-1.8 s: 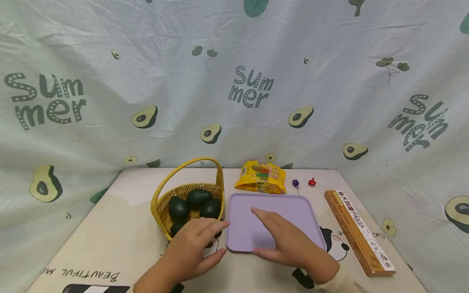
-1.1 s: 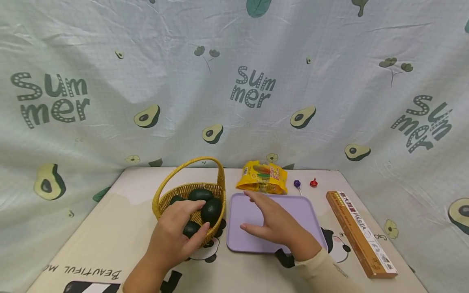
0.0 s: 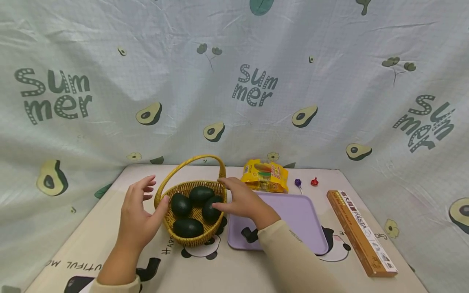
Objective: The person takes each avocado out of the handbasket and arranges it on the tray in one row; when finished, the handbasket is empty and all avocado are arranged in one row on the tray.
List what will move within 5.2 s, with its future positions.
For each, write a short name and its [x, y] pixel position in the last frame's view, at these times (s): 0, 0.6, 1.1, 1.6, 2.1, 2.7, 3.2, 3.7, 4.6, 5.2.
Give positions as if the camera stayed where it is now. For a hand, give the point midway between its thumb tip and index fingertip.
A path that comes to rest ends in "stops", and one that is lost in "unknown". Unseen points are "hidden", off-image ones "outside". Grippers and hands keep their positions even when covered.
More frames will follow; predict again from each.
dark green avocado: [201, 196] [201, 196] [201, 196] [201, 196] [196, 195] [193, 197] [193, 198] [194, 193] [204, 184] [213, 187]
left hand: [158, 187] [159, 193] [156, 200] stops
right hand: [212, 192] [201, 189] [193, 189] [192, 189] [189, 191] [187, 196] [185, 198] [188, 195] [197, 187] [206, 189]

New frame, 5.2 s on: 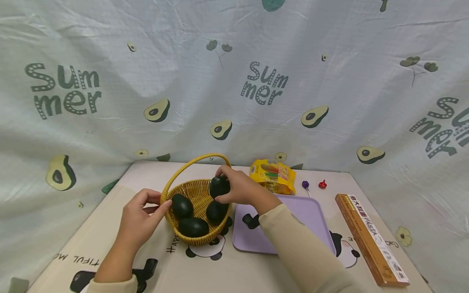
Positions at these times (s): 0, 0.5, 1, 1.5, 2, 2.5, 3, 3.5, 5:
dark green avocado: [220, 187] [233, 191] [242, 198] [246, 207] [246, 211] [242, 212] [243, 214] stops
right hand: [213, 188] [223, 190] [230, 195] [238, 205] [238, 210] [233, 209] [235, 209] [239, 200] [209, 194]

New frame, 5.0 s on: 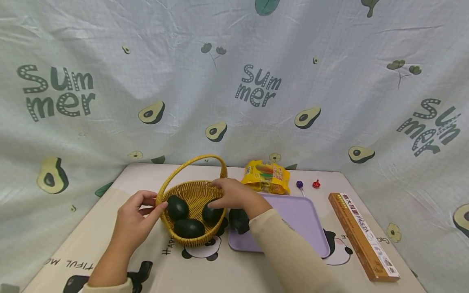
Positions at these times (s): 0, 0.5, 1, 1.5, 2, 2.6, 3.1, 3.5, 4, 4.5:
dark green avocado: [213, 212] [213, 212] [213, 212] [207, 213] [200, 207] [196, 199] [193, 192] [198, 189] [210, 189] [226, 192]
right hand: [205, 195] [198, 202] [197, 207] [193, 207] [190, 209] [187, 200] [184, 195] [188, 190] [199, 190] [217, 192]

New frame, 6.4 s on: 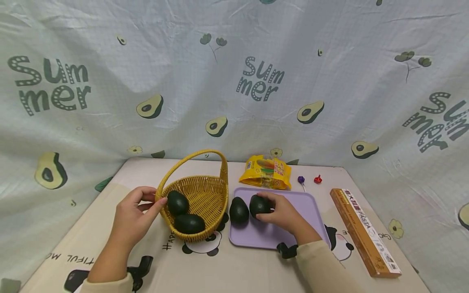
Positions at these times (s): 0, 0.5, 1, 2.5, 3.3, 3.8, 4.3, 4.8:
right hand: [252, 205] [253, 207] [253, 207] [233, 188] [201, 190] [186, 201] [184, 216] [180, 217]

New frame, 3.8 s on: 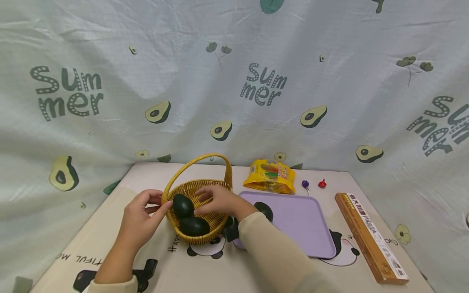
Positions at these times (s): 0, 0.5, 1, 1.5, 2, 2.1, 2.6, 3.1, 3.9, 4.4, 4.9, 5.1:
dark green avocado: [194, 226] [194, 226] [192, 224] [193, 222] [190, 221] [190, 222] [193, 217] [196, 205] [205, 196] [213, 193] [223, 196] [227, 197]
right hand: [191, 203] [189, 218] [185, 219] [183, 215] [179, 216] [178, 215] [182, 218] [188, 203] [195, 195] [202, 191] [212, 192] [217, 195]

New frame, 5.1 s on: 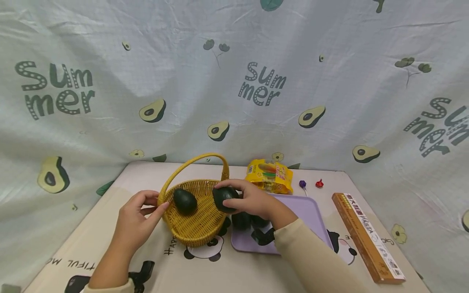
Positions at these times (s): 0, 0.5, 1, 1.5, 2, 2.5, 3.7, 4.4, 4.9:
dark green avocado: [226, 199] [239, 201] [249, 201] [261, 203] [273, 204] [279, 208] [281, 219] stops
right hand: [216, 197] [230, 197] [240, 201] [253, 199] [265, 200] [272, 203] [276, 215] stops

